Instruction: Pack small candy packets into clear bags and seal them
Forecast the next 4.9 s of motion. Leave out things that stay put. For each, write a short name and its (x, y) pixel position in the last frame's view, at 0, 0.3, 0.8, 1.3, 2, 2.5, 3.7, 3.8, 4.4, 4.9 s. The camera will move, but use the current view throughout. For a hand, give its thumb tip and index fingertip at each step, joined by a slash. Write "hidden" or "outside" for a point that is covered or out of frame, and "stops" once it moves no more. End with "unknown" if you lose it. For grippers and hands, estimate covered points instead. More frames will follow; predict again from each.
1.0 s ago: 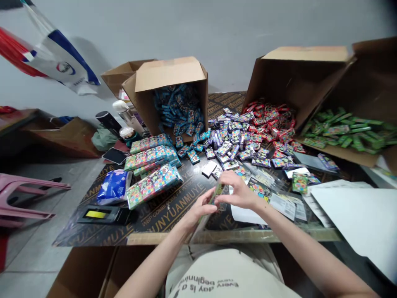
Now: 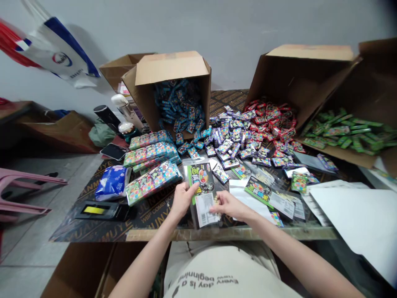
clear bag with green and black printed card: (203, 195) (218, 196) (218, 205) (219, 204) (219, 202) (217, 205) (200, 207) stops
blue candy packet: (194, 154) (194, 154) (194, 154) (194, 154) (194, 154) (194, 154) (194, 154) (194, 154) (201, 156) (211, 191)
left hand: (200, 186)/(199, 189) (214, 202)/(215, 192) (206, 185)/(213, 190) (212, 183)/(213, 177) (215, 186)/(215, 185) (215, 193)/(214, 193) (202, 183)/(203, 180) (201, 176)/(201, 171) (209, 162)/(203, 156) (213, 183)/(213, 194)
right hand: (212, 209)/(208, 201) (228, 173)/(219, 174) (228, 180)/(224, 180) (227, 177)/(225, 175) (226, 184)/(222, 181) (229, 192)/(223, 188) (225, 177)/(225, 167) (223, 176)/(223, 166) (217, 186)/(218, 169) (216, 198)/(215, 174)

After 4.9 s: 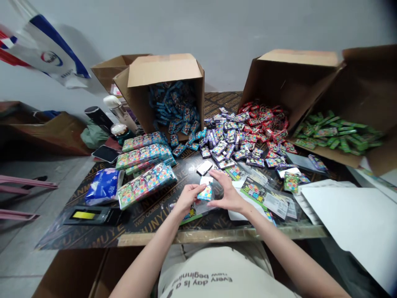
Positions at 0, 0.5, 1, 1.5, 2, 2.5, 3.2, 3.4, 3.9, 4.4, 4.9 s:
clear bag with green and black printed card: (194, 210) (195, 202) (193, 202) (182, 206) (190, 202) (193, 198) (194, 198) (194, 198) (194, 198) (189, 201) (189, 201)
blue candy packet: (205, 192) (221, 193) (211, 197) hidden hidden hidden hidden hidden hidden hidden hidden
purple candy packet: (216, 173) (216, 173) (216, 173) (208, 190) (221, 190) (215, 190) hidden hidden hidden hidden hidden
red candy packet: hidden hidden hidden hidden hidden hidden hidden hidden (276, 150) (228, 191) (221, 189)
left hand: (206, 184)/(207, 195) (203, 215)/(202, 184) (202, 214)/(198, 182) (207, 185)/(210, 191) (201, 215)/(200, 186) (198, 209)/(195, 180) (203, 206)/(202, 186) (202, 205)/(202, 186) (202, 206)/(202, 187) (230, 192)/(227, 191) (209, 188)/(212, 189)
right hand: (209, 200)/(209, 176) (222, 204)/(219, 183) (216, 197)/(214, 181) (210, 201)/(212, 179) (223, 200)/(220, 182) (213, 208)/(217, 178) (268, 155)/(268, 146) (267, 154)/(269, 148) (267, 159)/(267, 153) (229, 180)/(228, 177) (224, 201)/(222, 177)

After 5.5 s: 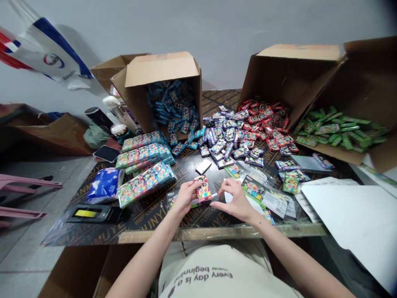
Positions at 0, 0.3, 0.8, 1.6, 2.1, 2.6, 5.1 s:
clear bag with green and black printed card: (185, 199) (185, 199) (195, 197) stops
red candy packet: (202, 190) (214, 194) (216, 193) hidden hidden hidden hidden
white paper sheet: (242, 201) (242, 201) (242, 201) (240, 193) (232, 207) (232, 210) hidden
left hand: (205, 183)/(207, 184) (207, 192)/(206, 186) (198, 209)/(198, 179) (234, 179)/(234, 173) (219, 183)/(213, 182) (233, 193)/(229, 195) (209, 202)/(210, 180)
right hand: (212, 204)/(215, 190) (214, 207)/(212, 183) (215, 210)/(214, 181) (245, 191)/(252, 174) (247, 180)/(244, 172) (237, 190)/(232, 191) unknown

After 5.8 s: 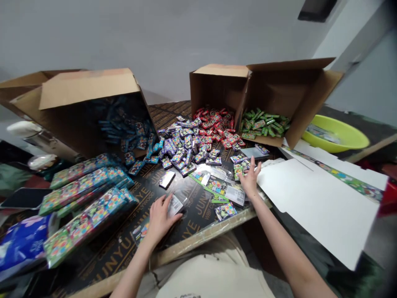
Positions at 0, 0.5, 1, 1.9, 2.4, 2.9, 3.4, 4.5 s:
clear bag with green and black printed card: (159, 219) (149, 223) (160, 216) (167, 218) (167, 220) (167, 221) (164, 226) (165, 225)
green candy packet: (239, 172) (189, 208) (189, 189) (176, 198) hidden hidden hidden hidden
left hand: (179, 212)/(173, 196) (188, 200)/(192, 204) (169, 225)/(165, 194) (159, 196)/(170, 194) (168, 194)/(169, 194) (171, 198)/(170, 197) (170, 202)/(170, 202) (171, 206)/(177, 203)
right hand: (238, 172)/(253, 157) (190, 227)/(201, 177) (190, 200)/(188, 178) (172, 186)/(186, 164) (180, 190)/(193, 164) (179, 193)/(191, 162) (180, 198)/(187, 166) (185, 197)/(193, 171)

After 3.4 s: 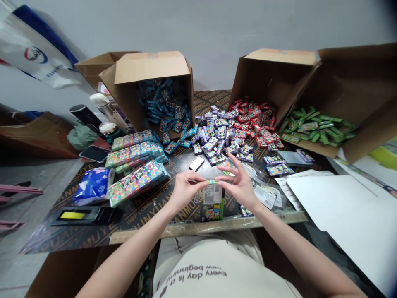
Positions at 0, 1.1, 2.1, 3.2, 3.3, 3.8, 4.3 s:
clear bag with green and black printed card: (212, 201) (213, 200) (210, 201) (206, 190) (206, 194) (202, 195) (196, 201)
left hand: (209, 183)/(208, 183) (210, 187)/(213, 186) (211, 182)/(206, 184) (217, 187)/(215, 166) (216, 188)/(214, 170) (198, 179)/(199, 177) (201, 183)/(198, 182)
right hand: (220, 182)/(230, 154) (226, 182)/(236, 160) (210, 175)/(210, 148) (247, 174)/(246, 174) (250, 174)/(249, 174) (212, 167)/(214, 170) (197, 174)/(199, 177)

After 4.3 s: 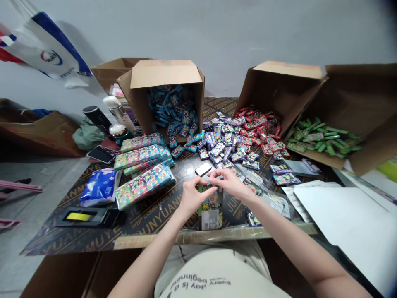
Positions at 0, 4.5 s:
left hand: (213, 189)/(209, 187) (208, 182)/(203, 169)
right hand: (209, 180)/(211, 183) (210, 209)/(224, 211)

